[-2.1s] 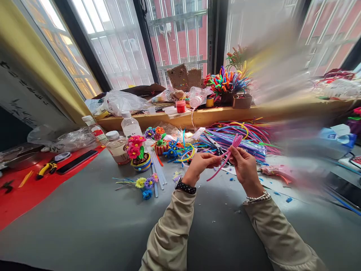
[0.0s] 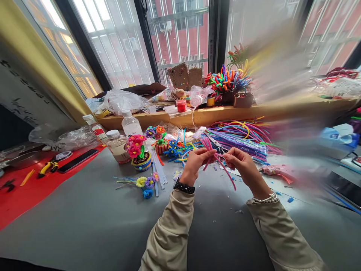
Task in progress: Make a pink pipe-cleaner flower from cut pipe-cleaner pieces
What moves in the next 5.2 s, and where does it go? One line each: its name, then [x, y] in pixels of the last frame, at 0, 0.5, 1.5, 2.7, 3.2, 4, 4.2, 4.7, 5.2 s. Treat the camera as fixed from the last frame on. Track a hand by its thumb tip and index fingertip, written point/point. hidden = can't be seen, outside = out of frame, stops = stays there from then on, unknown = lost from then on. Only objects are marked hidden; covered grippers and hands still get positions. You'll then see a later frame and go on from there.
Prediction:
pink pipe-cleaner bundle: [214, 154] [215, 154] [219, 159] [224, 156] [220, 157] [224, 158] [223, 158] [218, 153] [220, 156]
left hand: [217, 150]/[215, 153] [219, 153]/[217, 157] [220, 152]/[218, 154] [222, 156]/[224, 156] [220, 153]/[221, 155] [227, 160]/[225, 160] [225, 159]/[223, 160] [219, 153]/[217, 154] [218, 153]/[218, 153]
right hand: [225, 155]/[229, 159] [231, 149]/[229, 150] [219, 163]/[219, 167] [223, 157]/[222, 160] [223, 159]/[219, 160] [226, 153]/[224, 153] [226, 153]/[226, 155] [225, 152]/[222, 154] [218, 161]/[217, 163]

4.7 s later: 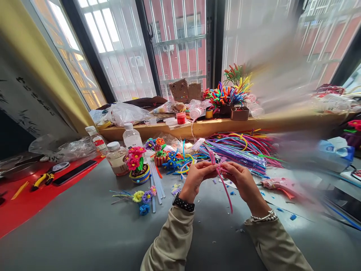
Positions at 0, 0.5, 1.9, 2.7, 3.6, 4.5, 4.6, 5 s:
pink pipe-cleaner bundle: [217, 166] [219, 169] [221, 167] [224, 168] [218, 167] [222, 170] stops
left hand: [218, 166]/[217, 167] [218, 166]/[217, 166] [212, 161]/[213, 162] [225, 171]/[219, 168] [221, 166]/[221, 168] [221, 170]/[222, 170] stops
right hand: [224, 165]/[221, 166] [217, 175]/[217, 176] [221, 167]/[220, 168] [224, 163]/[225, 163] [220, 168]/[217, 168] [227, 165]/[222, 167] [225, 167]/[222, 167] [222, 167]/[223, 169]

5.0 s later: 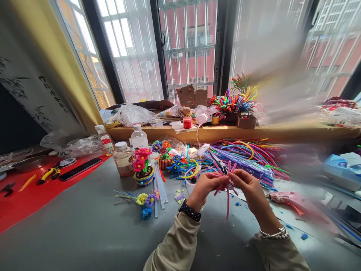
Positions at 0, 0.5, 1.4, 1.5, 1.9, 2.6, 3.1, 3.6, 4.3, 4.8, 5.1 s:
pink pipe-cleaner bundle: [227, 178] [226, 175] [226, 173] [227, 173] [226, 176] [220, 171] [221, 172] [222, 172] [220, 171] [224, 174] [223, 172]
left hand: [230, 177]/[229, 180] [225, 171]/[224, 173] [225, 172]/[226, 174] [225, 172]/[225, 172] [227, 175]/[228, 177] [219, 168]/[220, 172] [222, 169]/[221, 173] [222, 172]/[222, 171] [221, 171]/[221, 171] [225, 174]/[224, 174] [224, 173]/[224, 173]
right hand: [229, 175]/[229, 177] [230, 173]/[233, 173] [227, 176]/[225, 173] [227, 176]/[224, 176] [225, 179]/[223, 179] [226, 181]/[223, 176] [226, 180]/[223, 180] [227, 175]/[226, 176] [230, 175]/[230, 173] [230, 175]/[230, 174] [229, 176]/[230, 167]

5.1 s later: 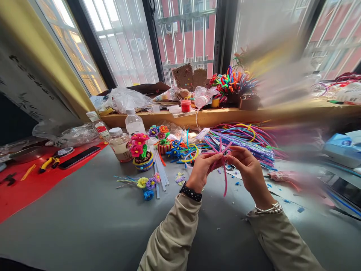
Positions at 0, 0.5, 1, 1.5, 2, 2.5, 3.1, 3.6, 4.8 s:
right hand: [229, 157]/[230, 149] [228, 158]/[227, 155] [230, 159]/[225, 157] [229, 160]/[223, 159] [230, 158]/[228, 158] [230, 158]/[230, 161] [230, 159]/[226, 153] [228, 161]/[224, 155] [232, 159]/[227, 153]

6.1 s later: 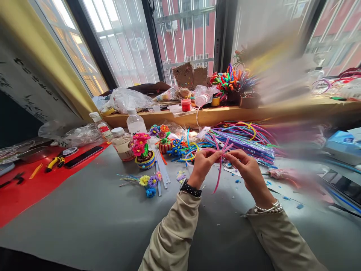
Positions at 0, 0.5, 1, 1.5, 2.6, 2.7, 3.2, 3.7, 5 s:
pink pipe-cleaner bundle: [222, 153] [222, 153] [222, 152] [228, 158] [225, 154] [225, 154] [229, 158] [225, 156] [227, 156]
right hand: [226, 157]/[225, 157] [226, 155]/[225, 158] [226, 155]/[223, 157] [233, 151]/[232, 150] [238, 151]/[234, 149] [237, 152]/[234, 151] [234, 152]/[236, 152] [231, 158]/[225, 156] [230, 156]/[230, 159]

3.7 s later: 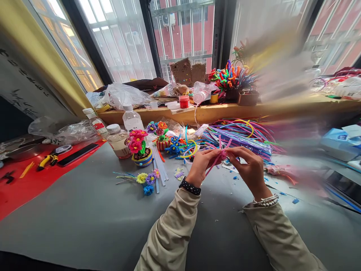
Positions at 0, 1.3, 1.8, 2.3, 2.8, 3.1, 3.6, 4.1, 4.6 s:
right hand: [229, 155]/[223, 153] [229, 153]/[228, 156] [233, 155]/[229, 151] [232, 158]/[225, 153] [230, 157]/[226, 154] [227, 152]/[228, 155] [237, 151]/[234, 147] [230, 156]/[225, 154] [227, 156]/[223, 154]

